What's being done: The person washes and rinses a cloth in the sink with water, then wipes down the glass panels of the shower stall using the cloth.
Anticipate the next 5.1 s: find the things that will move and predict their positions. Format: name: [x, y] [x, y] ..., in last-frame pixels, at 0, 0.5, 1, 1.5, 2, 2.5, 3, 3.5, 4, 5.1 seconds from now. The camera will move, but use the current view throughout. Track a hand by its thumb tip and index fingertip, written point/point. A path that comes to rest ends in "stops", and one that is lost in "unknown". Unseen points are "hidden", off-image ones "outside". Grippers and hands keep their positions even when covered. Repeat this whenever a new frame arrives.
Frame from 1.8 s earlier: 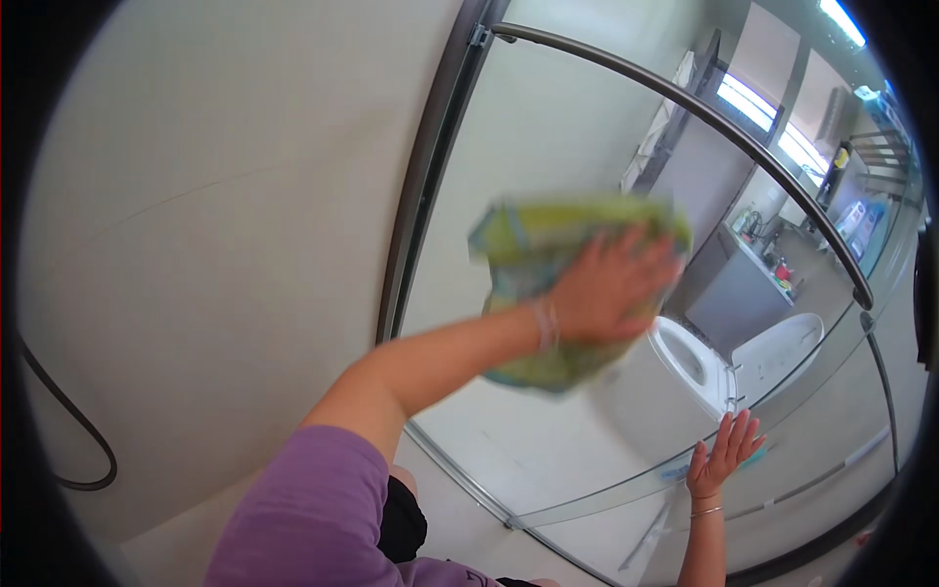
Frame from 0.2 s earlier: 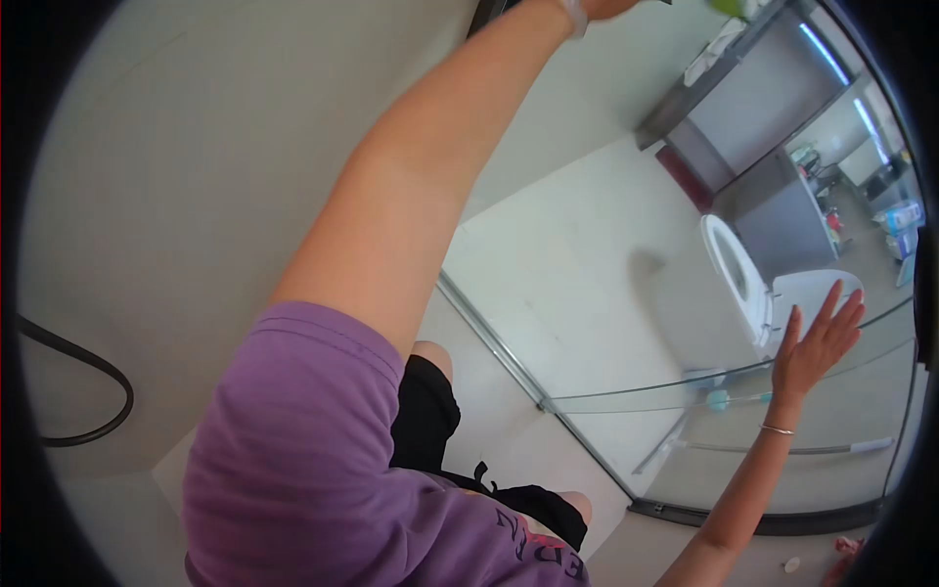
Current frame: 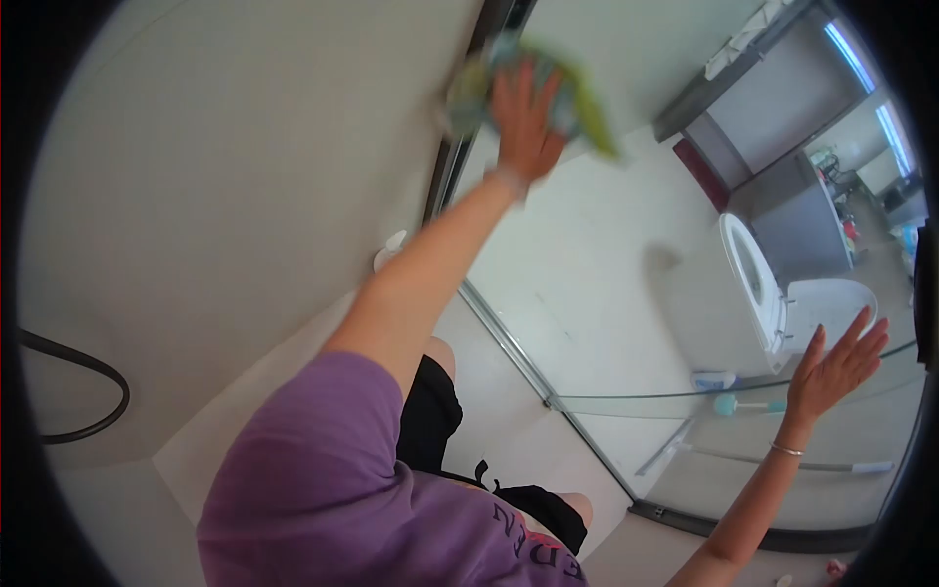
green and blue cloth: [521, 91] [597, 26] [464, 218] [502, 348] [467, 281] [544, 363] [617, 423] [543, 279] [677, 296] [643, 369]
left hand: [563, 134]/[554, 84] [647, 68]/[667, 12] [477, 205]/[458, 195] [503, 326]/[520, 327] [466, 266]/[474, 273] [549, 336]/[556, 347] [603, 444]/[632, 427] [534, 207]/[525, 162] [548, 224]/[512, 159] [544, 227]/[501, 158]
right hand: [826, 324]/[868, 306] [828, 327]/[870, 307] [847, 344]/[868, 329] [826, 304]/[859, 284] [801, 305]/[846, 285] [760, 324]/[808, 300] [651, 424]/[653, 407] [536, 289]/[537, 267] [653, 294]/[670, 278] [645, 384]/[652, 364]

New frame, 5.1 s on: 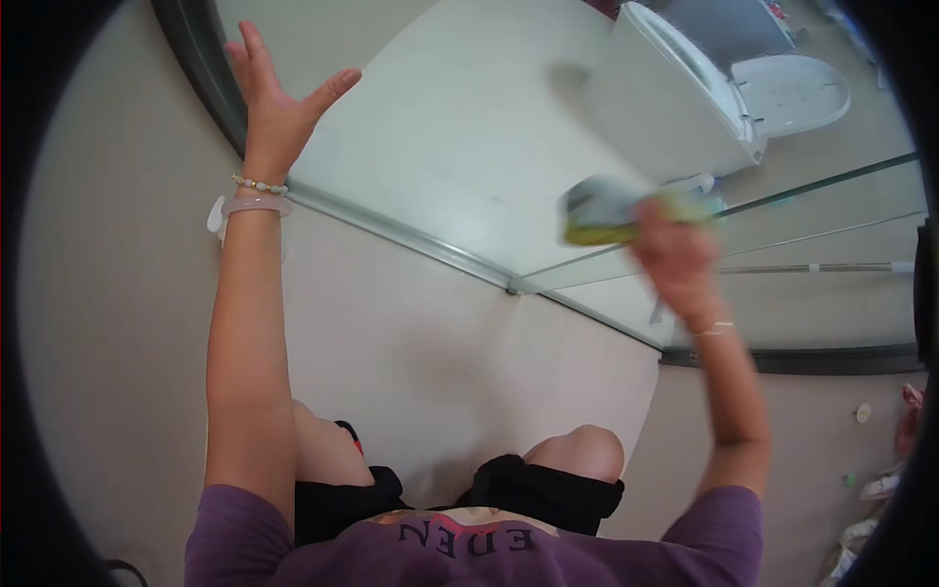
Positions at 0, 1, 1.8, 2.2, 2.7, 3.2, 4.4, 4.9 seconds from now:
green and blue cloth: [634, 213] hidden [318, 117] [273, 165] [305, 15] [354, 213] [773, 263] [674, 286]
left hand: [354, 68]/[246, 28] [343, 83]/[265, 66] unknown

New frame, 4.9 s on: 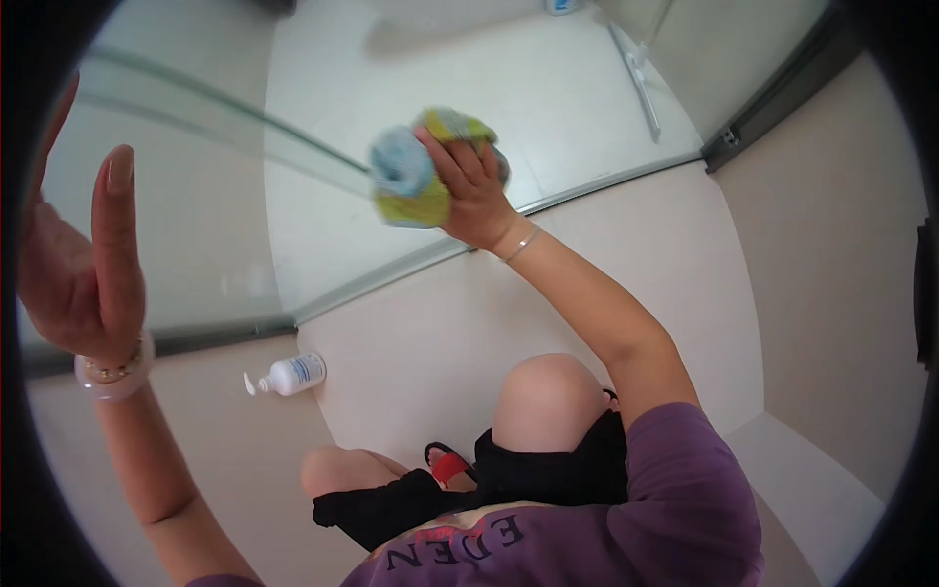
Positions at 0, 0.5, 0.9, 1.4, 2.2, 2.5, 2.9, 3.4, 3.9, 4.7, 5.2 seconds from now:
green and blue cloth: [433, 166] [595, 167] [655, 152] [708, 139] [718, 140] [635, 41] [700, 58] [494, 134] hidden hidden hidden
right hand: [433, 180]/[413, 158] [548, 166]/[559, 160] [635, 146]/[645, 143] [696, 129]/[700, 125] [726, 116]/[711, 116] [532, 71]/[556, 41] [651, 40]/[705, 16] [489, 146]/[465, 114] unknown

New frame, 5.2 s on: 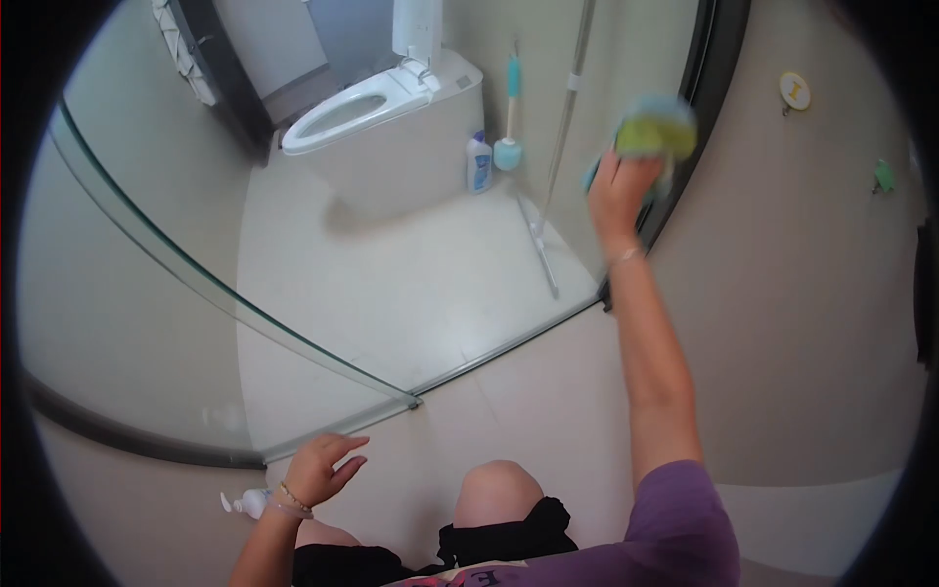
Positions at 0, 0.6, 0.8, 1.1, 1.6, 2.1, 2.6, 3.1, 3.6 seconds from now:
green and blue cloth: [648, 142] [622, 194] [667, 143] [640, 176] [466, 130] outside [760, 11] [732, 60] [669, 206]
left hand: [362, 460]/[365, 441] [405, 295]/[411, 263] [400, 298]/[399, 267] [390, 318]/[388, 287] [355, 324]/[348, 297] [344, 274]/[317, 257] [338, 273]/[316, 265] [337, 272]/[317, 262] [324, 276]/[311, 257]
right hand: [611, 155]/[628, 130] [611, 187]/[617, 161] [634, 164]/[640, 138] [623, 177]/[631, 158] [408, 172]/[415, 161] outside [725, 13]/outside [713, 67]/[710, 37] [649, 212]/[650, 189]

